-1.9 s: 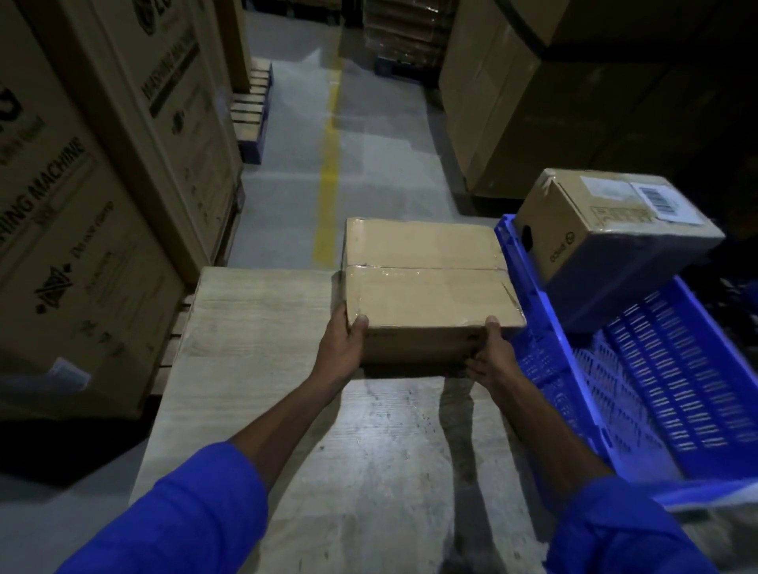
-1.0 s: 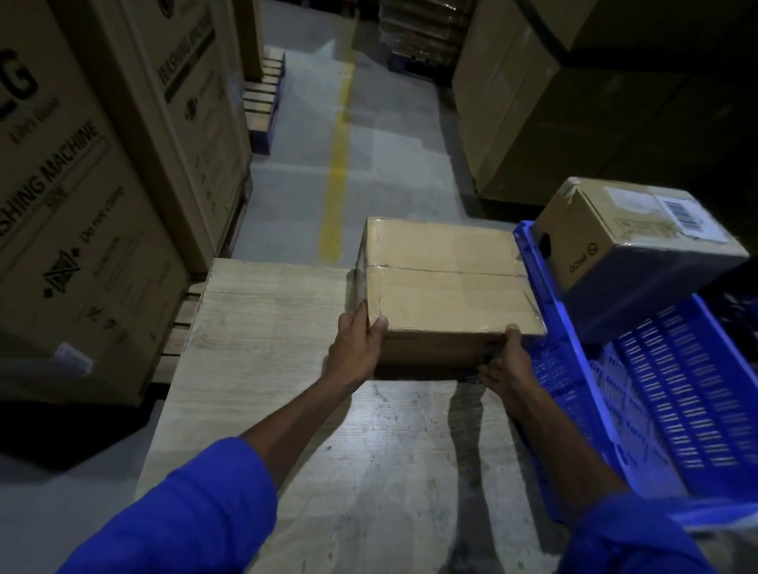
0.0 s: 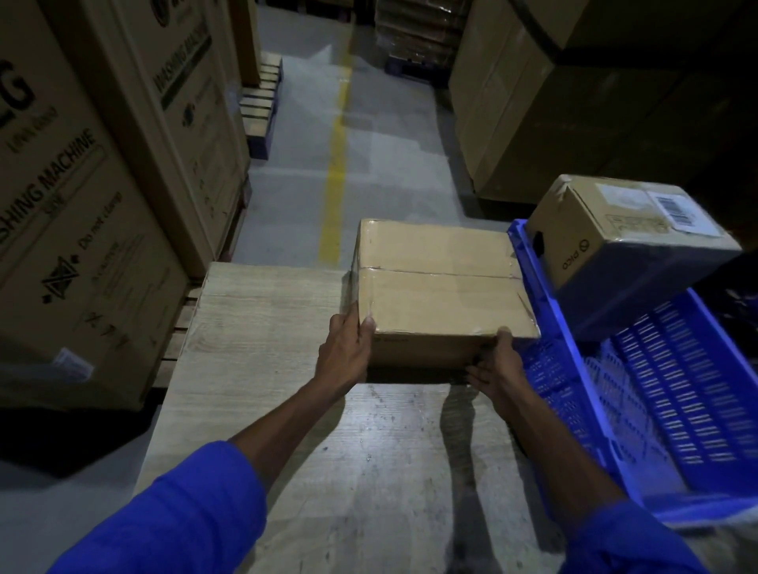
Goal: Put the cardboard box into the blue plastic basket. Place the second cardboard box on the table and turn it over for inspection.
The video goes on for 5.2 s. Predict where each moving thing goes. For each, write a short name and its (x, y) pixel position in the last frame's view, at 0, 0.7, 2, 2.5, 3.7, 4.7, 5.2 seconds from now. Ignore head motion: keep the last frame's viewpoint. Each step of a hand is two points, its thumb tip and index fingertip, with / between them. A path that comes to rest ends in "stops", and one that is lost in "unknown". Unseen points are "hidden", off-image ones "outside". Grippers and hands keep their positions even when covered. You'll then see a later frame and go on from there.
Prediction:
left hand: (368, 315)/(363, 299) (365, 314)/(363, 306) (375, 316)/(366, 307) (374, 315)/(369, 304) (318, 402)/(295, 359) outside outside
right hand: (498, 331)/(484, 347) (497, 332)/(483, 349) (504, 328)/(491, 346) (502, 328)/(488, 347) (402, 394)/(406, 377) outside outside

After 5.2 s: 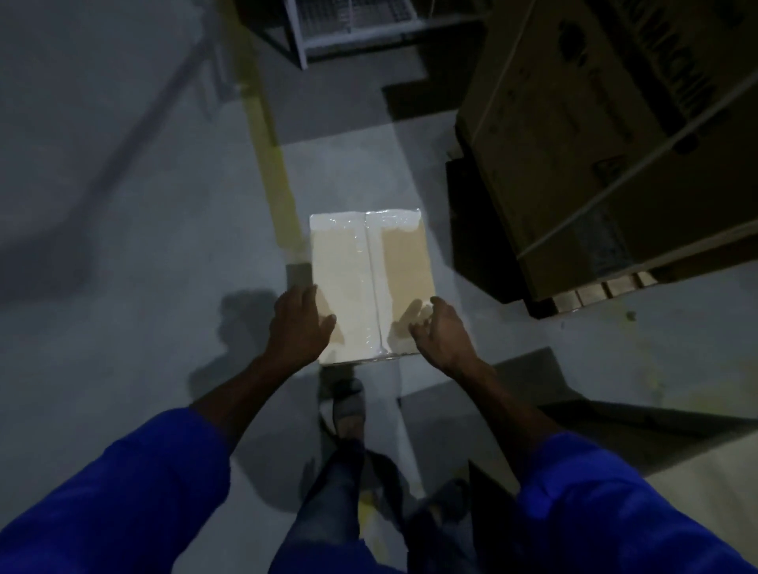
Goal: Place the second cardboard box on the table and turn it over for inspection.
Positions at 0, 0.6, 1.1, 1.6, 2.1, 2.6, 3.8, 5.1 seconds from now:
cardboard box with white patches: (372, 286) (375, 280) (567, 290) outside outside outside outside outside
left hand: (330, 320)/(308, 296) (342, 305)/(316, 294) (480, 294)/(447, 257) outside/(722, 434) outside outside outside outside
right hand: (410, 327)/(433, 314) (410, 308)/(434, 305) (589, 340)/(624, 338) outside outside outside outside outside

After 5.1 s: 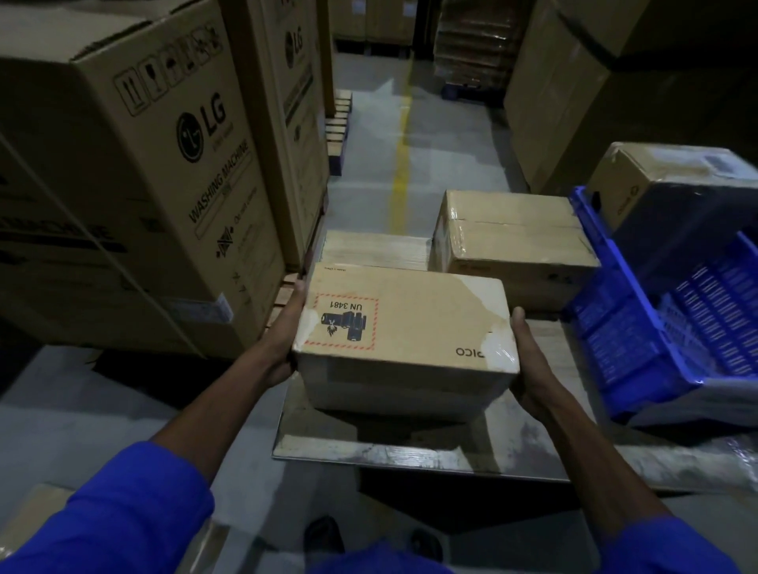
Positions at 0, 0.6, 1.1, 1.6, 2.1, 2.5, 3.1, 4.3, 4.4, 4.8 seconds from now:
cardboard box with white patches: (405, 341) (406, 344) (407, 374) (387, 368) (390, 345) (402, 348) (407, 342) (413, 326) (414, 327) (385, 319)
left hand: (303, 284)/(338, 301) (291, 282)/(342, 306) (320, 312)/(326, 314) (311, 332)/(319, 328) (289, 286)/(305, 292) (288, 289)/(326, 299) (326, 313)/(305, 296) (309, 264)/(350, 302) (325, 270)/(353, 298) (296, 278)/(320, 295)

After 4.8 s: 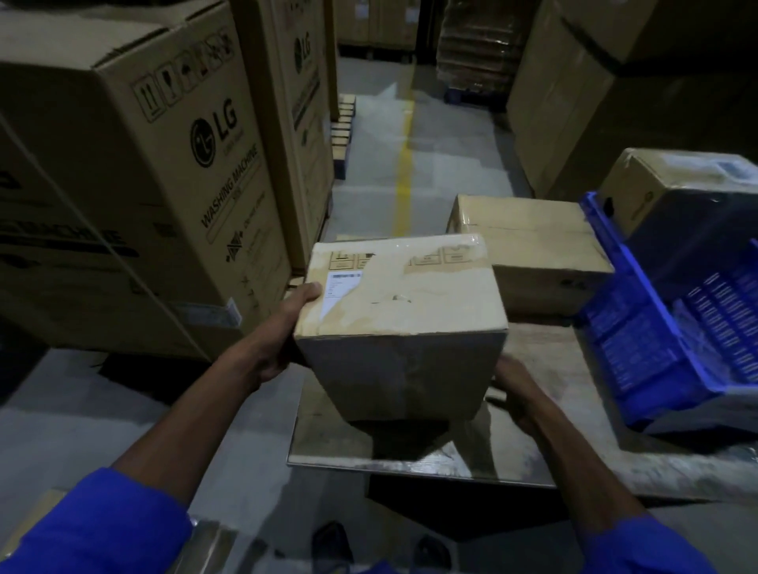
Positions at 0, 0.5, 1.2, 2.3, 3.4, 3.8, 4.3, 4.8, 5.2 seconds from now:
cardboard box with white patches: (403, 325) (420, 317) (424, 333) (394, 319) (390, 357) (414, 355) (431, 357) (426, 365) (425, 363)
left hand: (317, 285)/(339, 301) (316, 307)/(323, 317) (333, 314)/(334, 319) (337, 277)/(329, 285) (295, 286)/(311, 292) (324, 293)/(306, 294) (351, 293)/(362, 308) (372, 328)/(357, 341) (370, 330)/(352, 340)
right hand: (476, 350)/(472, 356) (544, 333)/(527, 336) (510, 366)/(494, 383) (474, 321)/(480, 308) (464, 374)/(460, 385) (507, 365)/(504, 375) (519, 371)/(522, 377) (486, 347)/(493, 353) (486, 349)/(493, 348)

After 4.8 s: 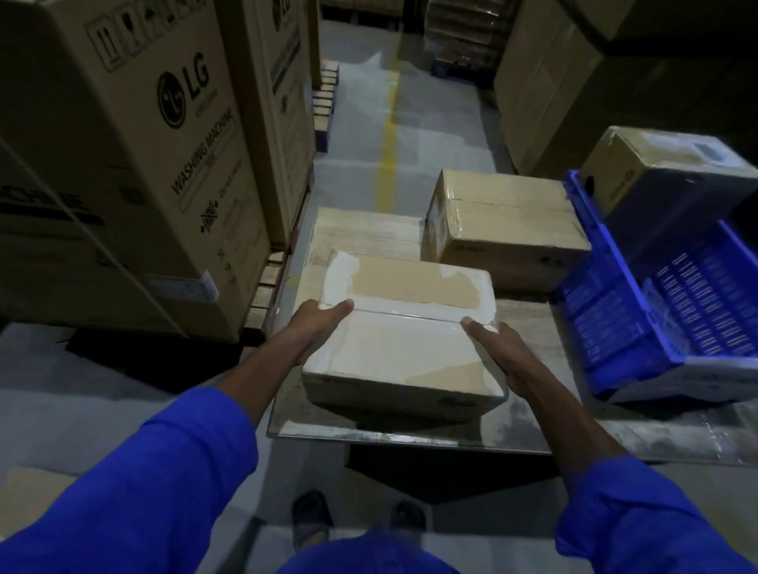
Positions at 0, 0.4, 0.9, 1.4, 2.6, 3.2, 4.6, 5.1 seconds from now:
cardboard box with white patches: (406, 337) (406, 335) (405, 335) (412, 316) (420, 307) (423, 306) (407, 338) (407, 335)
left hand: (353, 300)/(338, 314) (351, 303)/(332, 313) (351, 301)/(337, 303) (309, 260)/(335, 273) (374, 287)/(335, 265) (379, 280)/(331, 255) (341, 312)/(324, 308) (349, 310)/(336, 310)
right hand: (466, 320)/(472, 326) (466, 321)/(473, 321) (463, 318)/(470, 321) (535, 280)/(494, 295) (473, 294)/(486, 270) (473, 294)/(483, 270) (482, 318)/(486, 324) (454, 326)/(474, 317)

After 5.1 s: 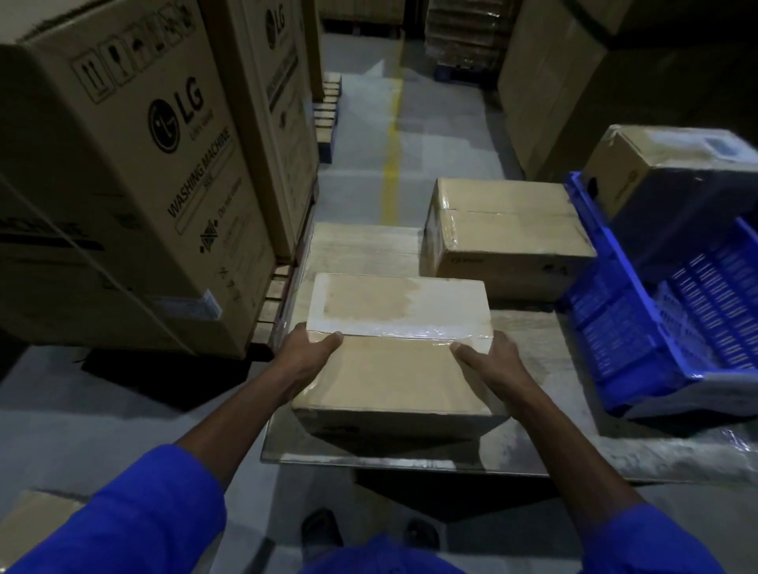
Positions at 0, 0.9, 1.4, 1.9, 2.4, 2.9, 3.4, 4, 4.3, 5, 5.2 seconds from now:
cardboard box with white patches: (400, 355) (412, 333) (412, 352) (412, 352) (412, 351) (396, 343) (402, 318) (432, 323) (432, 323) (417, 319) (393, 312)
left hand: (339, 332)/(328, 331) (277, 279)/(321, 298) (346, 303)/(327, 295) (365, 319)/(325, 292) (365, 317)/(324, 289) (332, 309)/(305, 294) (302, 295)/(286, 275) (365, 248)/(381, 274) (394, 290)/(387, 279) (376, 281)/(356, 271) (336, 276)/(324, 267)
right hand: (449, 345)/(472, 333) (542, 300)/(509, 301) (493, 302)/(500, 304) (455, 329)/(487, 299) (454, 327)/(487, 297) (514, 289)/(492, 306) (522, 316)/(492, 326) (496, 276)/(491, 279) (479, 297)/(479, 278) (514, 292)/(492, 300) (469, 351)/(457, 368)

